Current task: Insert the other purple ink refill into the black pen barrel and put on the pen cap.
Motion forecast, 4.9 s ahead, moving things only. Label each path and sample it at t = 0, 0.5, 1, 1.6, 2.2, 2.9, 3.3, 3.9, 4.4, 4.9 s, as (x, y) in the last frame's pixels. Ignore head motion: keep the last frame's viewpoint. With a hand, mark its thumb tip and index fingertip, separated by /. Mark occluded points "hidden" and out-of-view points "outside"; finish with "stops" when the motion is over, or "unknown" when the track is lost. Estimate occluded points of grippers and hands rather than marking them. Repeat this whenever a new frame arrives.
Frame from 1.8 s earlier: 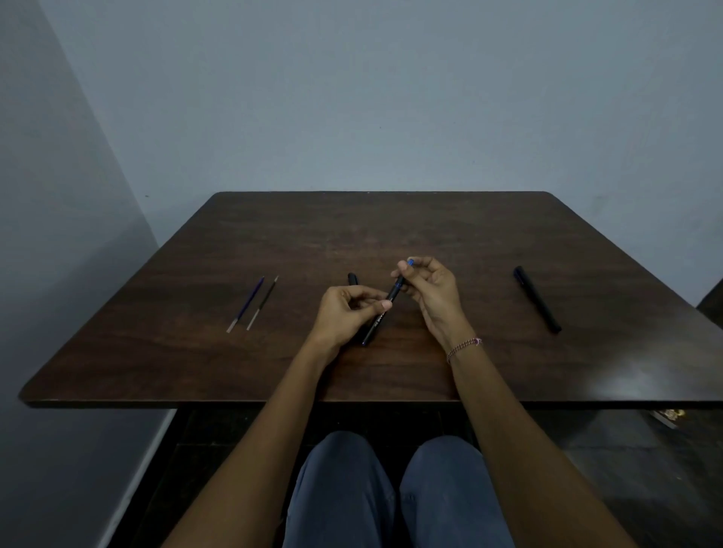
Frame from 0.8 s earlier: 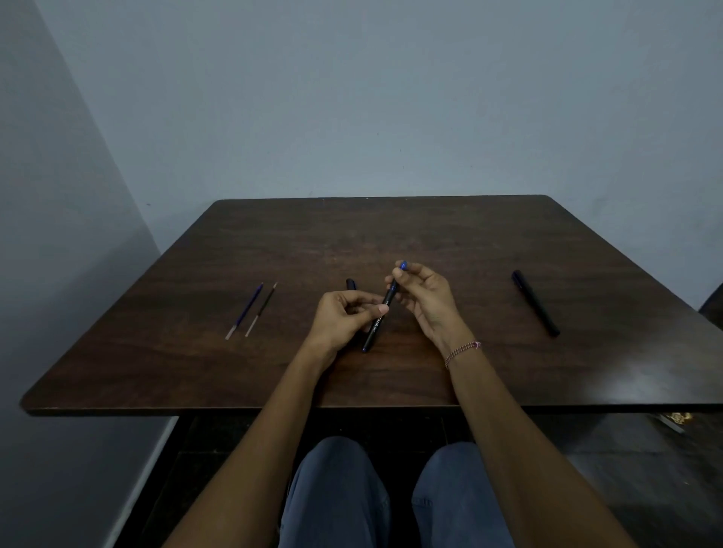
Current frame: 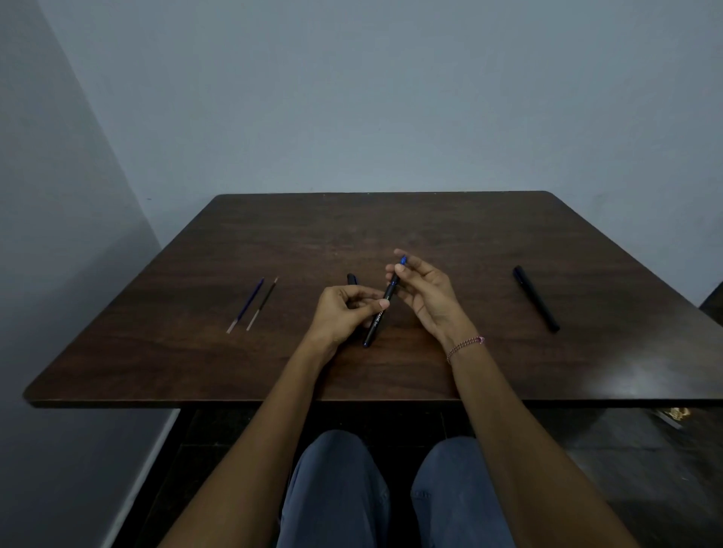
right hand: (395, 271)/(394, 255) (402, 274)/(388, 252) (394, 275)/(386, 256) (406, 260)/(388, 251) (398, 268)/(399, 260) (396, 273)/(386, 254) (394, 272)/(391, 257) (408, 266)/(384, 252) (395, 270)/(387, 254) (392, 272)/(394, 259)

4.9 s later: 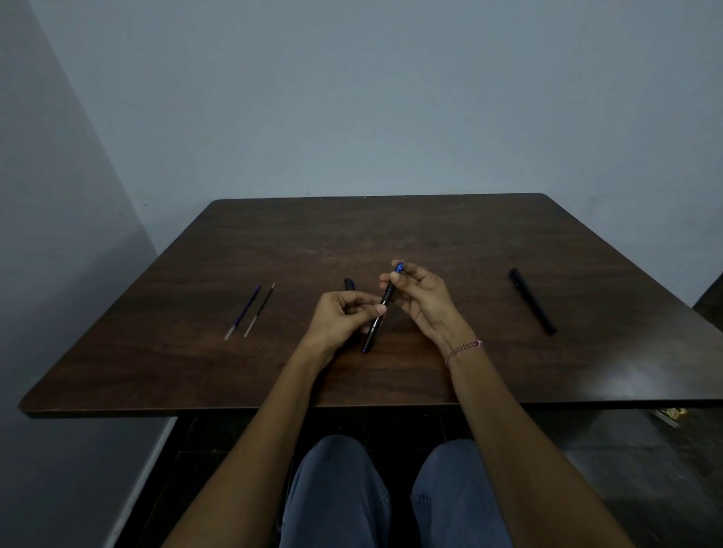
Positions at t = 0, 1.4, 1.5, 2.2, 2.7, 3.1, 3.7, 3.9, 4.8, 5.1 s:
black pen barrel with blue tip: (383, 307) (338, 277) (340, 279) (364, 291) (374, 305) (377, 307) (376, 304) (373, 301) (379, 293) (381, 298)
black pen cap: (349, 286) (349, 286) (351, 286) (393, 271) (418, 264) (421, 260) (394, 266) (387, 263) (392, 256) (396, 264)
left hand: (383, 309)/(385, 303) (338, 277)/(334, 276) (340, 277)/(336, 277) (367, 290)/(364, 288) (379, 304)/(374, 300) (382, 309)/(377, 303) (380, 303)/(374, 300) (378, 300)/(373, 296) (378, 307)/(376, 295) (379, 312)/(376, 299)
right hand: (390, 277)/(391, 264) (349, 280)/(361, 271) (350, 283)/(361, 273) (391, 275)/(393, 261) (421, 257)/(426, 256) (423, 257)/(437, 252) (390, 268)/(400, 251) (374, 284)/(390, 246) (373, 288)/(398, 240) (374, 292)/(400, 249)

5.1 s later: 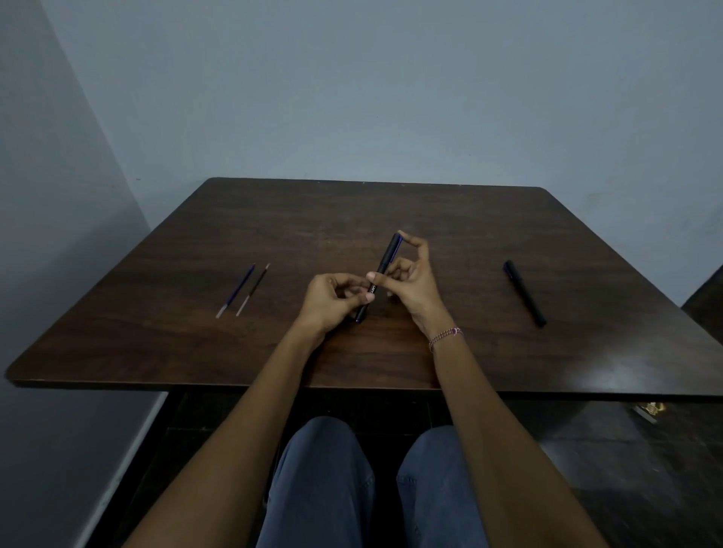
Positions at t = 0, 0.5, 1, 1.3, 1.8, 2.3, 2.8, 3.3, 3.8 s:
black pen barrel with blue tip: (375, 284) (374, 285) (380, 281) (385, 275) (389, 284) (476, 292) (513, 297) stops
black pen cap: (392, 249) (393, 251) (396, 249) (411, 247) (404, 255) (475, 261) (507, 271) stops
left hand: (372, 297)/(370, 284) (371, 296)/(370, 285) (375, 299)/(373, 280) (374, 301)/(374, 278) (374, 320)/(378, 292) (487, 327)/(476, 298) (530, 324)/(516, 300) (534, 324)/(515, 301) (541, 322)/(512, 310)
right hand: (368, 276)/(397, 235) (367, 277)/(397, 237) (383, 259)/(402, 239) (396, 252)/(419, 240) (397, 254)/(409, 247) (486, 233)/(481, 254) (520, 238)/(520, 248) (515, 238)/(513, 252) (511, 240)/(504, 260)

